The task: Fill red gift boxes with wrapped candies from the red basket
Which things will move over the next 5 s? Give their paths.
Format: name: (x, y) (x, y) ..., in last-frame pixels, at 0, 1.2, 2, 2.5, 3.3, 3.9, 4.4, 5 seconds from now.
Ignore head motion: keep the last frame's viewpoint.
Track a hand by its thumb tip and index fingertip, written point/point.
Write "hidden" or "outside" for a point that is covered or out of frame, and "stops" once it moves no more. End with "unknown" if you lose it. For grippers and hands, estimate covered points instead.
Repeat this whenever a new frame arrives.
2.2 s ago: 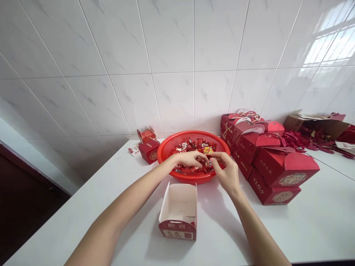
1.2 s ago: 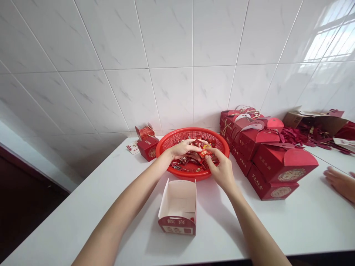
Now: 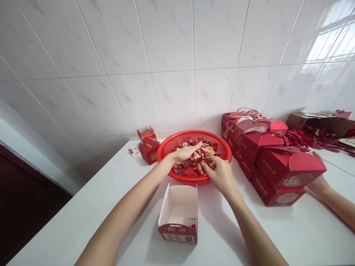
bunch of red wrapped candies: (204, 166) (210, 160) (209, 162) (209, 160) (209, 157) (206, 160) (208, 160) (206, 162)
red and white wrapped candy: hidden hidden hidden (189, 155) (187, 155) (179, 170) (171, 216) (171, 216)
left hand: (203, 142)/(213, 157) (187, 176)/(186, 171) (190, 169)/(189, 165) (190, 161)/(191, 158) (182, 152)/(184, 151) (175, 164)/(178, 165) (173, 199)/(176, 197) (167, 206)/(187, 185)
right hand: (203, 162)/(202, 162) (205, 159)/(208, 161) stops

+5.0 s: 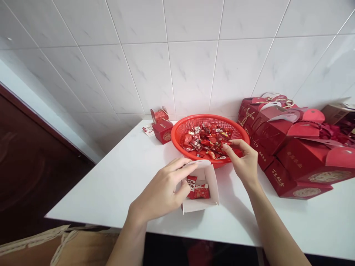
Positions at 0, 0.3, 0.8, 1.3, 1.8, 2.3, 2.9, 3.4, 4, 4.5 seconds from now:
red gift box with white label: (199, 188) (201, 182) (203, 186) (196, 184) (196, 188) (192, 188) (196, 194) (200, 196) (247, 220) outside
bunch of red wrapped candies: (226, 145) (234, 142) (196, 187) (196, 187) (196, 187) (196, 187) hidden hidden hidden hidden
left hand: (184, 180)/(204, 165) (187, 173)/(206, 163) (190, 171)/(208, 162) (181, 169)/(200, 160) (193, 165)/(200, 163) (192, 165)/(197, 163) (187, 179)/(192, 170) (196, 193)/(199, 185) (228, 212)/(242, 208) (231, 218)/(236, 222)
right hand: (223, 144)/(226, 145) (232, 144)/(232, 143) (223, 147)/(222, 146) (211, 183)/(206, 143) (200, 174)/(199, 155) (197, 224)/(195, 219) (208, 196)/(209, 184) (210, 193)/(210, 180) (246, 233)/(252, 205) outside

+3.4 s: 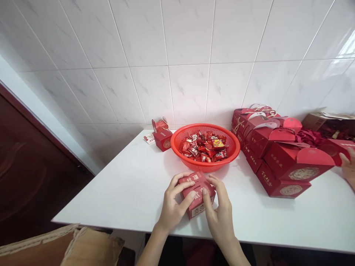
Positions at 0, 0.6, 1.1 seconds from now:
red gift box with white label: (197, 194) (238, 213) outside
left hand: (193, 191)/(196, 185) (220, 204)/(233, 202) (223, 212)/(229, 218)
right hand: (205, 190)/(205, 180) (237, 224)/(240, 198) outside

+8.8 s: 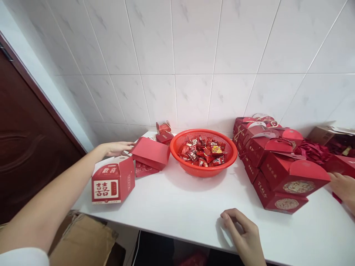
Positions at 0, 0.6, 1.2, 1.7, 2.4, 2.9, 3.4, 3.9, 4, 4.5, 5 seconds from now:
red gift box with white label: hidden (111, 189) (183, 188) (188, 190) stops
bunch of red and gold wrapped candies: hidden hidden hidden hidden hidden hidden hidden (210, 147) (210, 145) (217, 147) (211, 148)
right hand: (223, 213)/(223, 223) (219, 206)/(218, 214) (196, 186)/(192, 190) (203, 193)/(197, 178) (219, 150)/(219, 154) (218, 154)/(218, 157) (219, 154)/(219, 157) (205, 151)/(208, 152) (209, 149)/(213, 150) (223, 143)/(222, 147) (209, 150)/(210, 141)

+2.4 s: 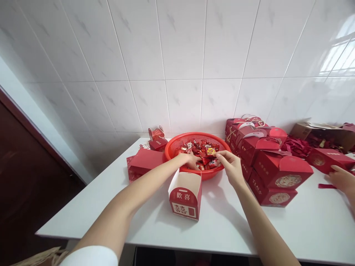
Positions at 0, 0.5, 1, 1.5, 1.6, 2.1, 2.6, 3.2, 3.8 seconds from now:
bunch of red and gold wrapped candies: hidden hidden hidden (205, 150) (206, 149) (212, 150) (207, 151) (215, 147) (221, 146)
right hand: (215, 153)/(215, 156) (214, 157)/(214, 160) (216, 157)/(215, 159) (202, 155)/(204, 155) (205, 152)/(208, 153) (218, 146)/(218, 150) (205, 153)/(206, 144) (213, 150)/(217, 143) (218, 149)/(221, 145)

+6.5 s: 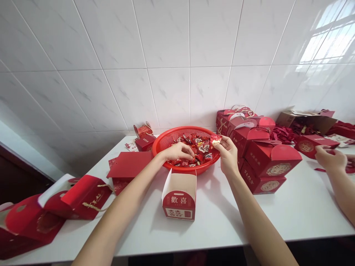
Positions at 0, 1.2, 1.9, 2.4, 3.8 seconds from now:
bunch of red and gold wrapped candies: (216, 140) (214, 142) (215, 141) (213, 142) (185, 195)
red and white wrapped candy: hidden hidden (191, 148) (186, 155) (177, 189)
left hand: (193, 161)/(193, 160) (192, 158)/(193, 154) (194, 154)/(196, 149) (186, 160)/(187, 160) (181, 189)/(181, 168)
right hand: (213, 143)/(216, 138) (209, 142)/(212, 141) (217, 141)/(218, 138) (215, 141)/(215, 138) (190, 179)/(190, 176)

